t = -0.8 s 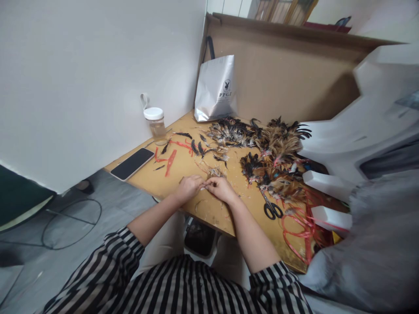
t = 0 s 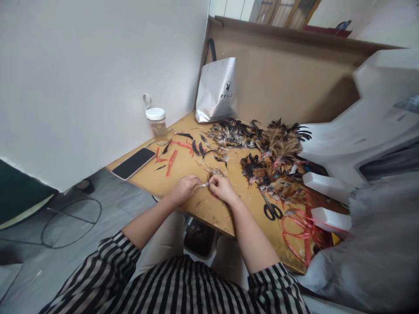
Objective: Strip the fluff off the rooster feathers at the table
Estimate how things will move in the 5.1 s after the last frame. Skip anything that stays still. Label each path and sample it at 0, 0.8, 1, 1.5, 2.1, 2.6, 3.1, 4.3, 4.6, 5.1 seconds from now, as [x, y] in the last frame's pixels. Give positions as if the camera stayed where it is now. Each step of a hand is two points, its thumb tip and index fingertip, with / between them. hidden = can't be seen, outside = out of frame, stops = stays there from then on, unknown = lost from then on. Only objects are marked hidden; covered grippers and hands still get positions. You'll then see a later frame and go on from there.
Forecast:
bunch of brown rooster feathers: [212, 177] [212, 176] [212, 176] [228, 163] [230, 161] [229, 164] [230, 164] [233, 164] [249, 166] [263, 177]
right hand: [211, 186]/[210, 186] [211, 185]/[210, 185] [210, 183]/[209, 183] [230, 168]/[228, 170] [231, 168]/[230, 170] [229, 170]/[229, 172] [231, 168]/[230, 171] [231, 166]/[233, 173] [252, 166]/[252, 175] [264, 178]/[265, 182]

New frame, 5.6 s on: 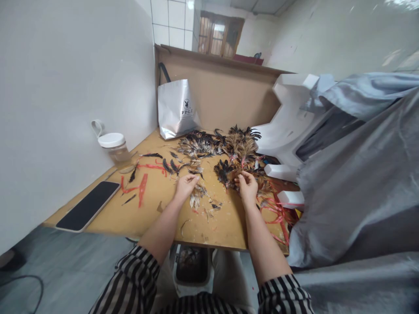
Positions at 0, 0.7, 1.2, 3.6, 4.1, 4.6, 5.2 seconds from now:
right hand: [242, 176]/[243, 172] [242, 168]/[241, 167] [230, 169]/[226, 168] [198, 193]/[197, 195] [203, 188]/[203, 192] stops

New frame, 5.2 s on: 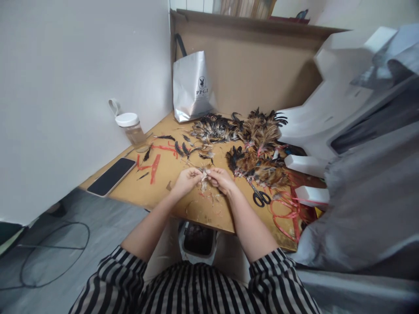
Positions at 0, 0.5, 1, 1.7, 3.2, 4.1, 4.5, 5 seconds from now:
small bunch of pale fluffy feathers: [204, 176] [209, 171] [191, 157] [171, 152] [165, 152] [197, 163] stops
left hand: [205, 176]/[203, 177] [208, 174]/[209, 175] [193, 162]/[193, 161] [175, 156]/[175, 156] [173, 157]/[171, 157] [198, 169]/[199, 170] [199, 170]/[200, 171] [201, 173]/[201, 173]
right hand: [208, 172]/[209, 176] [212, 167]/[213, 171] [211, 168]/[211, 172] [206, 182]/[206, 184] [185, 175]/[186, 176] [201, 166]/[202, 167] stops

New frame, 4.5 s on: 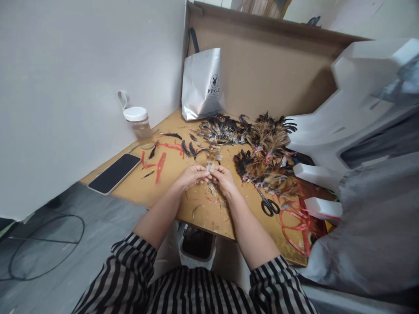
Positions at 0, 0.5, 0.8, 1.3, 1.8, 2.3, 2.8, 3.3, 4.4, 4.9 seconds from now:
small bunch of pale fluffy feathers: [209, 167] [210, 169] [210, 170] [203, 164] [202, 163] [204, 163] [207, 165] [207, 166] [212, 171] [210, 168]
right hand: [211, 170]/[212, 172] [211, 170]/[212, 173] [210, 170]/[212, 174] [216, 180]/[218, 183] [216, 183]/[215, 185] [216, 172]/[219, 171] [221, 166]/[218, 168] [223, 164]/[219, 164] [216, 167]/[215, 170] [213, 170]/[214, 171]

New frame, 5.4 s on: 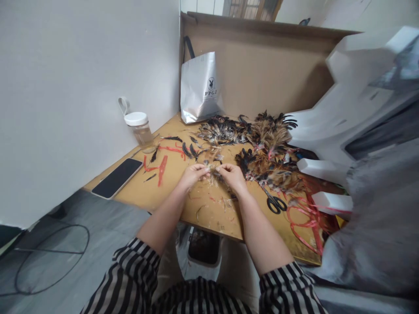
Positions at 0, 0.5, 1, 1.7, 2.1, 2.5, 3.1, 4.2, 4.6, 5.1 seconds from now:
small bunch of pale fluffy feathers: [208, 166] [204, 164] [206, 166] [201, 165] [202, 164] [208, 167] [210, 168] [210, 169] [198, 163] [204, 166]
left hand: [209, 169]/[209, 170] [206, 168]/[207, 167] [209, 171]/[210, 170] [204, 169]/[204, 168] [205, 170]/[205, 168] [209, 173]/[211, 171] [209, 173]/[211, 173] [211, 174]/[211, 175] [200, 166]/[200, 167] [205, 170]/[205, 170]
right hand: [217, 169]/[218, 171] [206, 177]/[203, 176] [207, 177]/[205, 179] [215, 181]/[218, 184] [214, 179]/[215, 182] [218, 169]/[218, 170] [215, 171]/[213, 170] [212, 171]/[213, 173] [211, 185]/[214, 187] [216, 172]/[216, 173]

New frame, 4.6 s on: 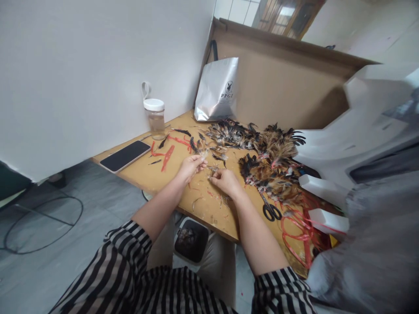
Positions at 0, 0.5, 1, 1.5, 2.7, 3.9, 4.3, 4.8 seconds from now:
small bunch of pale fluffy feathers: [204, 155] [209, 160] [213, 162] [214, 164] [207, 158] [214, 163] stops
left hand: [206, 158]/[205, 160] [209, 163]/[209, 164] [213, 167]/[214, 169] [214, 169]/[214, 171] [208, 161]/[208, 163] [213, 168]/[214, 169] stops
right hand: [212, 179]/[215, 182] [219, 167]/[218, 169] [216, 166]/[216, 167] [215, 165]/[217, 169] [216, 171]/[215, 174] [215, 165]/[217, 168] stops

